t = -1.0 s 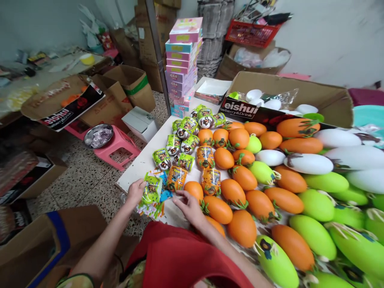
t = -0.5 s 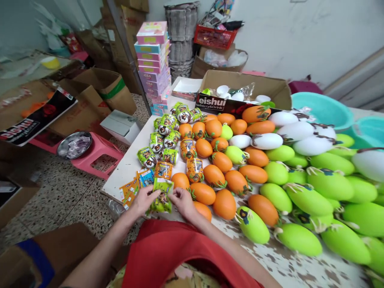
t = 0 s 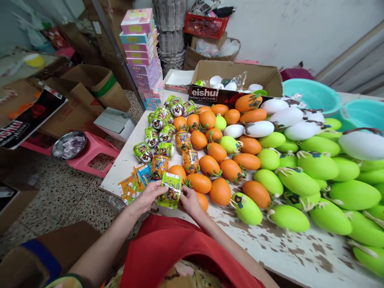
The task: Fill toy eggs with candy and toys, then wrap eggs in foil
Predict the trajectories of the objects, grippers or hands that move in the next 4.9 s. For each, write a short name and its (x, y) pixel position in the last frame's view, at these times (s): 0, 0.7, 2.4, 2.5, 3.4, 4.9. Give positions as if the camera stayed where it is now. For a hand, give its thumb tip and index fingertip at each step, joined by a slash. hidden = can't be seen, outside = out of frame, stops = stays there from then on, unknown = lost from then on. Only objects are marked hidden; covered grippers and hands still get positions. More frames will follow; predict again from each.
green printed wrapper sleeve: (170, 190) (146, 191) (142, 195) (145, 189) (173, 191) (195, 209)
white toy egg with brown decoration: (259, 129) (259, 129) hidden (254, 140) (183, 203) (195, 221)
left hand: (169, 187)/(171, 187) (145, 186)/(144, 186) (141, 192)/(138, 190) (144, 186)/(142, 183) (180, 183)/(179, 186) (191, 225)/(196, 205)
right hand: (176, 190)/(178, 196) (172, 177)/(178, 171) unknown

